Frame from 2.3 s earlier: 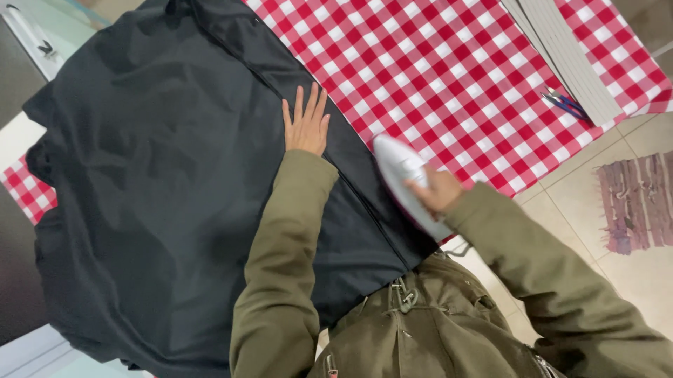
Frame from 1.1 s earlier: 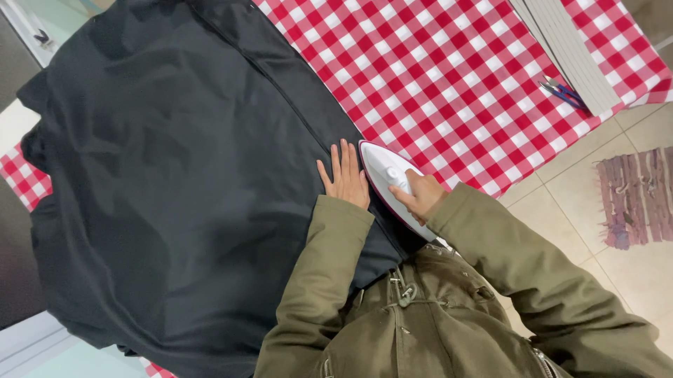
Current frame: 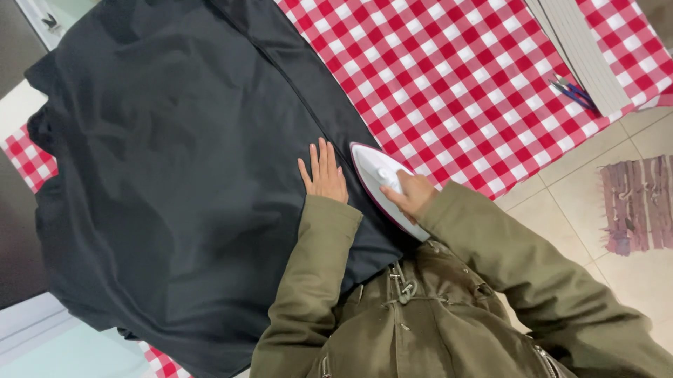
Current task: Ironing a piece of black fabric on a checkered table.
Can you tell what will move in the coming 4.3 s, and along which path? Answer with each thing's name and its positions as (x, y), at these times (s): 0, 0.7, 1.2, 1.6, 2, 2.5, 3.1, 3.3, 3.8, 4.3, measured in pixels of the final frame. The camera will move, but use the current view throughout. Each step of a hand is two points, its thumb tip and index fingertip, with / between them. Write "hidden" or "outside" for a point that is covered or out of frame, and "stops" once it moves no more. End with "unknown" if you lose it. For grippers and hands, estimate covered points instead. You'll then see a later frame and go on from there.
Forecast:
white and purple iron: (388, 187) (381, 183) (379, 180) (385, 190) (380, 186) (376, 178) (395, 204) (405, 211) (429, 207) (393, 197)
left hand: (340, 168)/(327, 144) (338, 169)/(325, 143) (338, 167)/(325, 142) (337, 167)/(324, 142) (336, 168)/(323, 142) (336, 168)/(316, 143) (335, 167)/(320, 142) (346, 161)/(337, 136) (345, 163)/(334, 133) (355, 218)/(357, 194)
right hand: (382, 189)/(394, 184) (373, 181)/(389, 185) (374, 182)/(390, 186) (378, 189)/(389, 184) (375, 189)/(389, 188) (367, 176)/(383, 177) (389, 205)/(402, 201) (397, 217)/(409, 212) (425, 210)/(436, 197) (387, 200)/(398, 194)

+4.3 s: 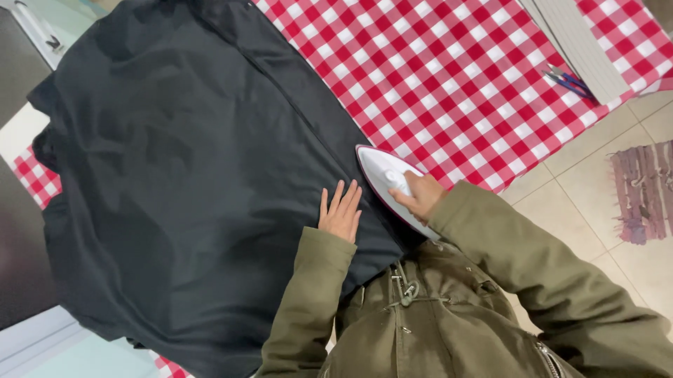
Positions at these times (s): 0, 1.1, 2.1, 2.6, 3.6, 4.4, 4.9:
white and purple iron: (395, 188) (510, 111) (541, 90) stops
black fabric: (206, 189) (206, 189) (206, 189) (222, 182) (276, 222) (220, 136) (221, 86)
left hand: (360, 213)/(361, 189) (399, 227)/(394, 194) (290, 181)/(281, 147) (195, 228)/(187, 226) (246, 248)/(235, 242) outside outside
right hand: (391, 192)/(402, 186) (518, 138)/(517, 120) (455, 227)/(458, 220) (429, 247)/(431, 242) (481, 273)/(480, 271) (424, 222)/(435, 208) (432, 259)/(436, 256)

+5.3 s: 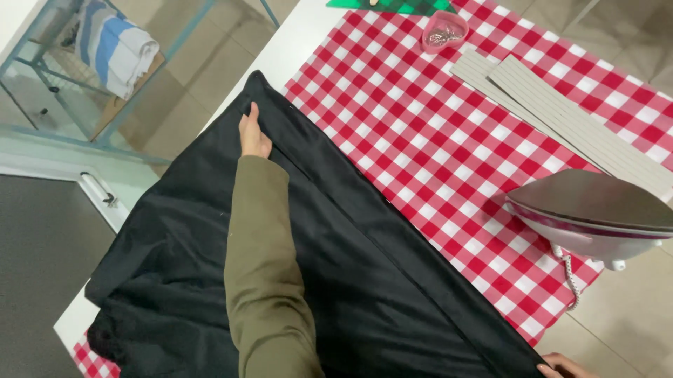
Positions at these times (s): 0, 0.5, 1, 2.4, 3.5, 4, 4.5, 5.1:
white and purple iron: (591, 215) (591, 215) (591, 215) (591, 215) (591, 215) (591, 215) (591, 215) (565, 203)
black fabric: (279, 262) (275, 265) (267, 261) (288, 307) (265, 271) stops
left hand: (252, 101)/(256, 96) (258, 113)/(255, 110) (310, 172)/(305, 156) (384, 264)/(369, 249) (436, 268)/(434, 251) (443, 287)/(439, 258) (442, 284)/(433, 257) (448, 289)/(439, 261)
right hand: (538, 361)/(536, 358) (533, 361)/(536, 358) (517, 362)/(521, 355) (527, 356)/(521, 333) (443, 352)/(440, 301) (447, 361)/(442, 307) (464, 343)/(457, 297) (567, 246)/(578, 220)

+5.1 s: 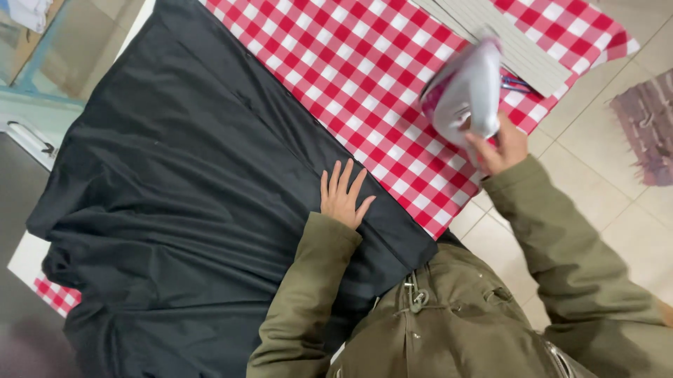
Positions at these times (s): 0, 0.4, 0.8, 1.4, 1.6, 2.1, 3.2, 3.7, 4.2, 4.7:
white and purple iron: (465, 94) (424, 203) (407, 196) (387, 186) (383, 179) (381, 172) (361, 153) stops
left hand: (372, 196)/(363, 169) (370, 193)/(354, 166) (358, 195)/(348, 165) (357, 194)/(340, 159) (342, 175)/(328, 147) (314, 139)/(311, 114) (304, 135)/(309, 106) stops
right hand: (465, 136)/(476, 111) (425, 214)/(433, 202) (401, 205)/(413, 194) (382, 193)/(398, 183) (378, 184)/(394, 175) (373, 176)/(388, 165) (348, 151)/(367, 146) (348, 150)/(368, 149) (351, 151)/(369, 145) (351, 155)/(368, 145)

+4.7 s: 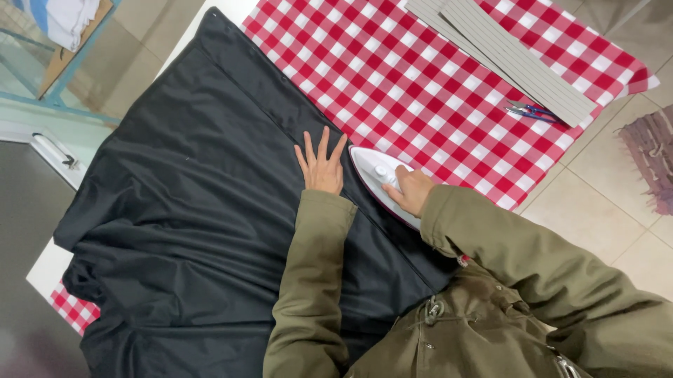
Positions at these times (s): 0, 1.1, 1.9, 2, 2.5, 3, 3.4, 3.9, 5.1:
white and purple iron: (386, 184) (386, 177) (384, 182) (385, 177) (399, 181) (415, 222) (375, 186) (373, 187) (386, 185)
left hand: (336, 163)/(345, 136) (335, 162)/(345, 135) (335, 160)/(344, 134) (334, 163)/(343, 135) (333, 162)/(342, 134) (345, 167)/(339, 141) (319, 163)/(307, 142) (318, 165)/(318, 145) (338, 157)/(344, 133)
right hand: (384, 186)/(400, 177) (383, 180)/(399, 173) (381, 187)/(396, 177) (381, 180)/(397, 174) (398, 184)/(412, 173) (413, 234)/(426, 220) (371, 191)/(387, 182) (372, 191)/(386, 182) (382, 186)/(398, 177)

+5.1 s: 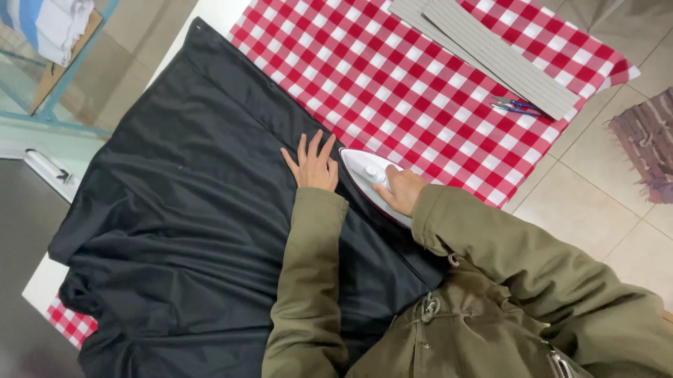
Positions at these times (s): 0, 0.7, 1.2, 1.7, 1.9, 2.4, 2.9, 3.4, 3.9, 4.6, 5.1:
white and purple iron: (377, 185) (398, 188) (479, 91) (515, 132) (517, 125) (535, 111) stops
black fabric: (221, 225) (221, 225) (221, 225) (221, 225) (221, 225) (217, 232) (260, 261) (285, 264) (255, 271) (227, 254) (218, 240)
left hand: (330, 159)/(334, 136) (324, 161)/(330, 136) (283, 221)/(256, 200) (262, 287)/(219, 279) (245, 283)/(210, 301) (229, 286)/(231, 299) (234, 362)/(239, 372) outside (237, 165)/(221, 145) (222, 102)/(219, 99) (302, 154)/(308, 141)
right hand: (374, 186)/(390, 176) (395, 188)/(411, 178) (487, 133)/(487, 108) (514, 166)/(514, 143) (511, 162)/(511, 139) (452, 226)/(459, 215) (460, 260)/(462, 248) (496, 277)/(495, 270) (440, 267)/(442, 251) (422, 295)/(428, 289) (365, 276)/(362, 234)

